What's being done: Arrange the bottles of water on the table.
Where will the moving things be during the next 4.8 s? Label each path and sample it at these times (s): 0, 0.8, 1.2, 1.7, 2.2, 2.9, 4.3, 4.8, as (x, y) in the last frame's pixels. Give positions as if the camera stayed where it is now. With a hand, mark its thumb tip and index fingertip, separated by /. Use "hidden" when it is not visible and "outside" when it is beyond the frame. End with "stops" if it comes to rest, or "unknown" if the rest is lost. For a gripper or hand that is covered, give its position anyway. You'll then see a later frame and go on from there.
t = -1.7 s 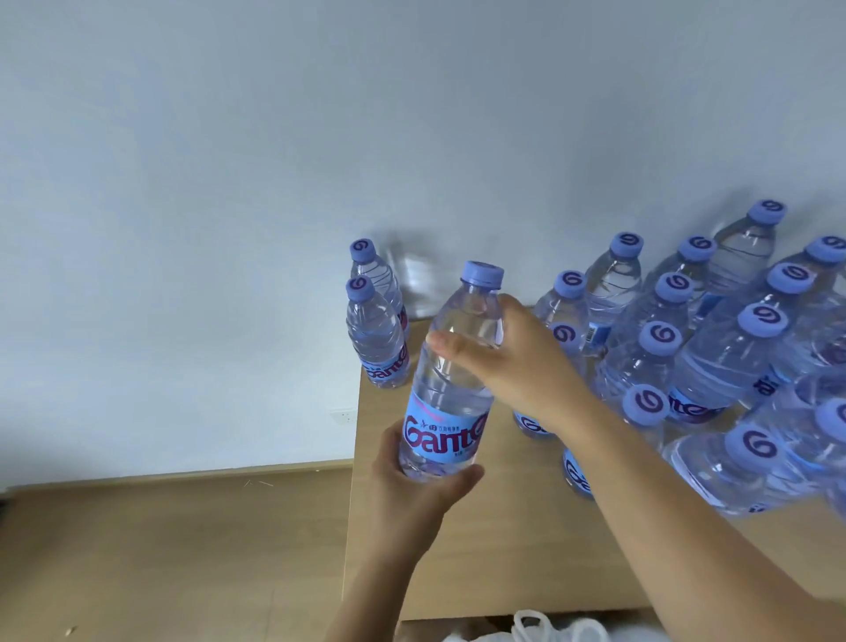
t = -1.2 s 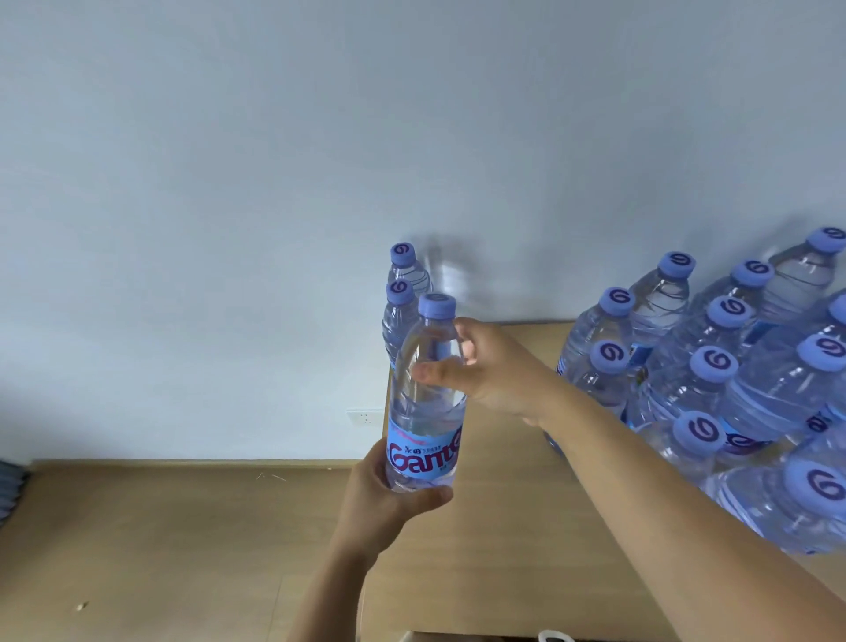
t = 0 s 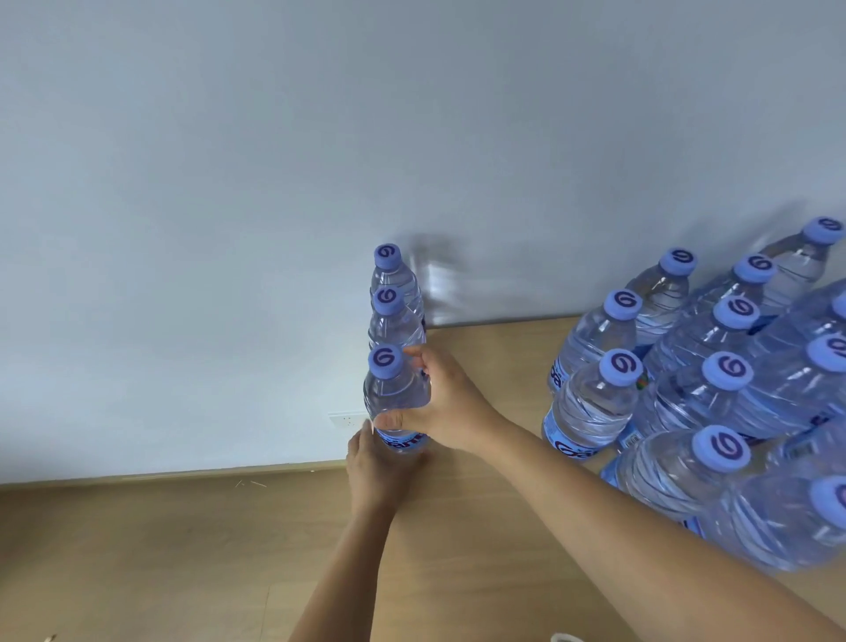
Ganten water bottle: (591, 408) (575, 421) (490, 442) (416, 483) (398, 469) (398, 460) stops
Ganten water bottle: (671, 473) (671, 473) (671, 473) (671, 473) (671, 473) (671, 473) (419, 573) (400, 556)
left hand: (427, 444)/(393, 430) (552, 510)/(503, 430) (524, 569)/(494, 506) (448, 560)/(419, 515) (424, 519)/(401, 500) (526, 604)/(496, 564) outside/(431, 606) (434, 583)/(394, 534)
right hand: (372, 421)/(387, 359) (554, 370)/(577, 372) (464, 429)/(470, 355) (389, 505)/(399, 418) (378, 510)/(393, 429) (693, 474)/(739, 422) (388, 560)/(402, 487) (357, 607)/(369, 526)

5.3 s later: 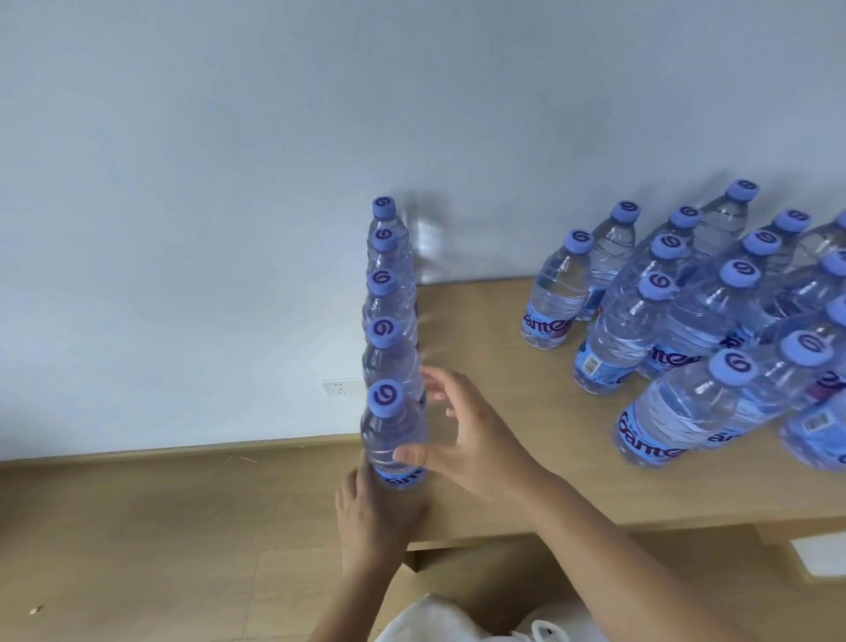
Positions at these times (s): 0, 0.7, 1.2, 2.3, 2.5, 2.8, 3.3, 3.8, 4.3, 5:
Ganten water bottle: (681, 409) (666, 409) (563, 344) (436, 255) (434, 251) (434, 241) stops
Ganten water bottle: (556, 291) (556, 291) (556, 291) (556, 291) (556, 291) (556, 291) (556, 292) (543, 362) (529, 405) (465, 316)
left hand: (424, 495)/(375, 454) (641, 473)/(612, 425) (603, 429)/(547, 384) (460, 318)/(431, 313) (458, 313)/(430, 306) (480, 316)/(452, 306) (515, 395)/(493, 372) (567, 455)/(504, 394) (581, 500)/(507, 456) (484, 370)/(472, 356)
right hand: (393, 453)/(411, 369) (678, 379)/(693, 360) (587, 307)/(586, 278) (417, 246)/(440, 227) (416, 243)/(443, 226) (436, 237)/(461, 201) (541, 248)/(584, 217) (568, 288)/(558, 286) (533, 370)/(522, 342) (450, 309)/(464, 281)

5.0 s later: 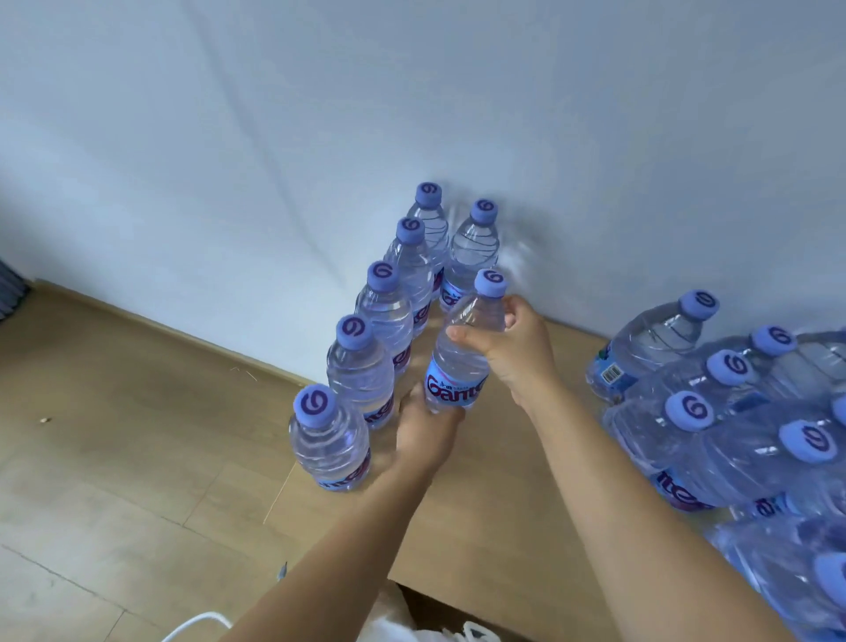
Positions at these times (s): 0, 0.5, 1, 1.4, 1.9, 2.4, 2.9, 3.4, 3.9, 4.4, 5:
Ganten water bottle: (465, 343) (456, 297) (462, 287) stops
Ganten water bottle: (648, 430) (648, 430) (648, 430) (634, 436) (578, 456) (506, 433) (459, 368) (444, 338) (439, 337) stops
Ganten water bottle: (766, 578) (766, 578) (766, 578) (766, 578) (766, 578) (766, 578) (766, 578) (766, 578) (766, 578) (766, 578) (749, 583)
left hand: (460, 408)/(455, 387) (452, 360)/(445, 330) (519, 407)/(501, 380) (553, 482)/(547, 436) (552, 584)/(546, 518) (505, 563)/(505, 510) (458, 462)/(437, 405) (453, 423)/(424, 380) (451, 423)/(417, 381) (608, 580)/(605, 526) (616, 629)/(599, 517)
right hand: (446, 331)/(476, 307) (436, 293)/(465, 268) (496, 320)/(540, 277) (610, 403)/(668, 402) (596, 387)/(598, 397) (509, 394)/(544, 376) (435, 362)/(475, 326) (427, 343)/(462, 310) (424, 345)/(458, 309) (735, 561)/(775, 551) (731, 559)/(805, 548)

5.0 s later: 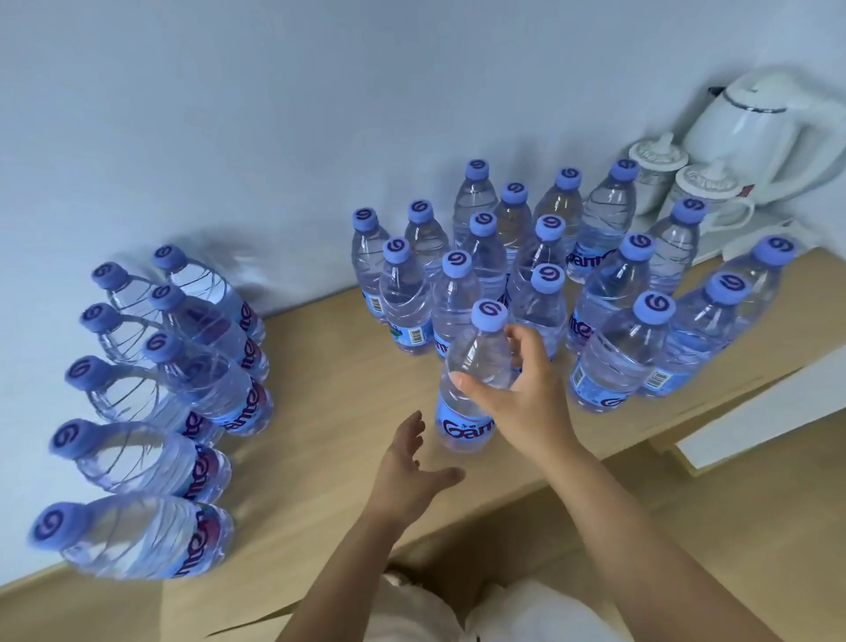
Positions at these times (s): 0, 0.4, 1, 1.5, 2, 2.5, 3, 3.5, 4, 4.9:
Ganten water bottle: (475, 377) (350, 396) (227, 432) (206, 437) stops
Ganten water bottle: (455, 299) (455, 299) (455, 299) (455, 299) (455, 299) (455, 299) (454, 312) (352, 373) (283, 403) (231, 502)
left hand: (463, 472)/(421, 410) (366, 512)/(371, 464) (290, 500)/(259, 473) (274, 491)/(243, 453) (277, 494)/(235, 463) (383, 460)/(359, 429) (421, 434)/(394, 401) (381, 482)/(382, 436) (312, 520)/(305, 466) (276, 558)/(273, 549)
right hand: (451, 373)/(492, 330) (310, 378)/(329, 331) (191, 441)/(197, 396) (198, 464)/(183, 400) (198, 463)/(192, 395) (419, 341)/(437, 310) (433, 304)/(476, 275) (333, 335)/(366, 320) (227, 381)/(228, 349) (177, 559)/(196, 470)

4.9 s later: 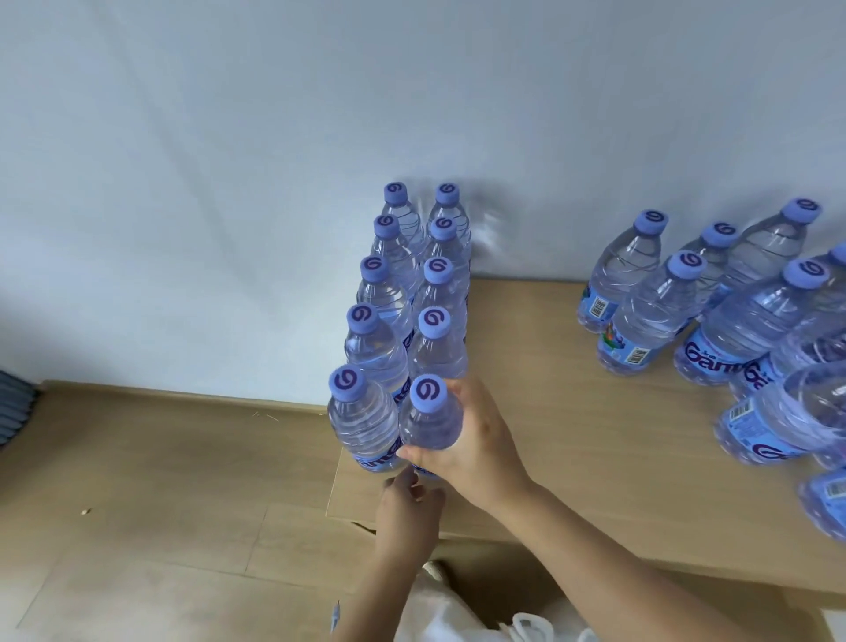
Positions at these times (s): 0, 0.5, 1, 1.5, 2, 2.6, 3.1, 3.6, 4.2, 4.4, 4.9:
Ganten water bottle: (649, 314) (649, 314) (649, 314) (649, 314) (618, 297) (607, 296) (547, 288) (510, 260) (494, 246) stops
left hand: (438, 492)/(433, 482) (462, 497)/(448, 500) (597, 455)/(575, 437) (601, 412)/(578, 385) (639, 382)/(592, 337) (651, 379)/(589, 346) (566, 352)/(516, 327) (533, 316)/(506, 292) (521, 297)/(481, 287) (548, 314)/(507, 303) (599, 358)/(546, 324)
right hand: (400, 452)/(432, 387) (401, 465)/(441, 365) (642, 357)/(680, 334) (622, 306)/(667, 294) (628, 262)/(616, 247) (607, 255)/(607, 238) (540, 267)/(557, 244) (496, 254)/(508, 229) (485, 248)/(507, 219) (528, 230)/(547, 209) (604, 242)/(629, 232)

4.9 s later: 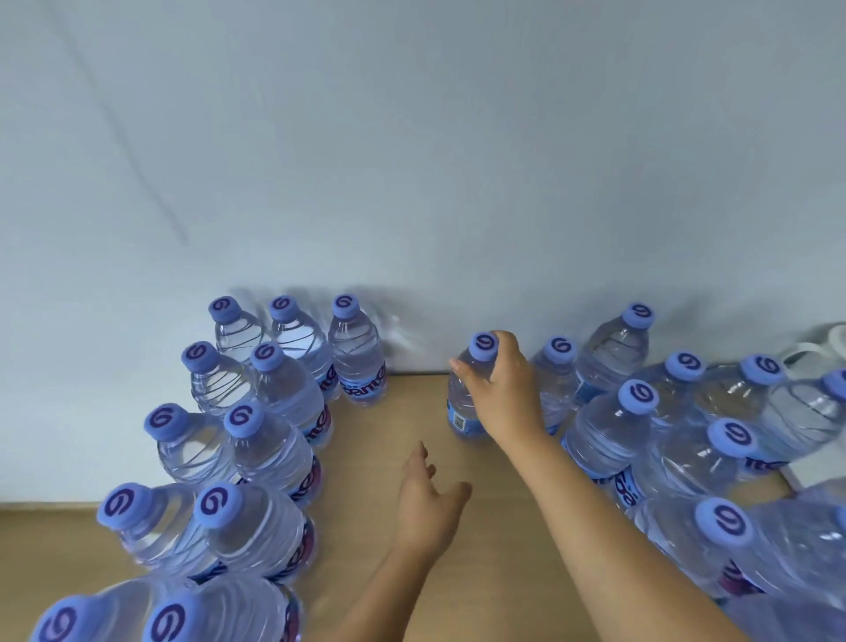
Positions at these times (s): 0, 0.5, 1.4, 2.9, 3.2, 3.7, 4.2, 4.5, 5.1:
Ganten water bottle: (472, 387) (452, 465) (386, 428) (350, 393) stops
Ganten water bottle: (553, 380) (553, 380) (553, 380) (553, 380) (539, 385) (499, 413) (436, 435) (413, 458) (354, 452)
left hand: (464, 481)/(414, 438) (498, 603)/(505, 566) (420, 519)/(379, 481) (423, 448)/(423, 443) (496, 483)/(499, 478) (512, 515)/(479, 450) (468, 574)/(457, 513) (444, 608)/(451, 551) (390, 554)/(360, 512)
right hand: (450, 358)/(479, 343) (400, 432)/(427, 370) (358, 425)/(383, 378) (437, 365)/(455, 325) (534, 357)/(570, 328) (517, 341)/(532, 353) (411, 369)/(443, 338) (392, 395)/(407, 373) (336, 460)/(341, 408)

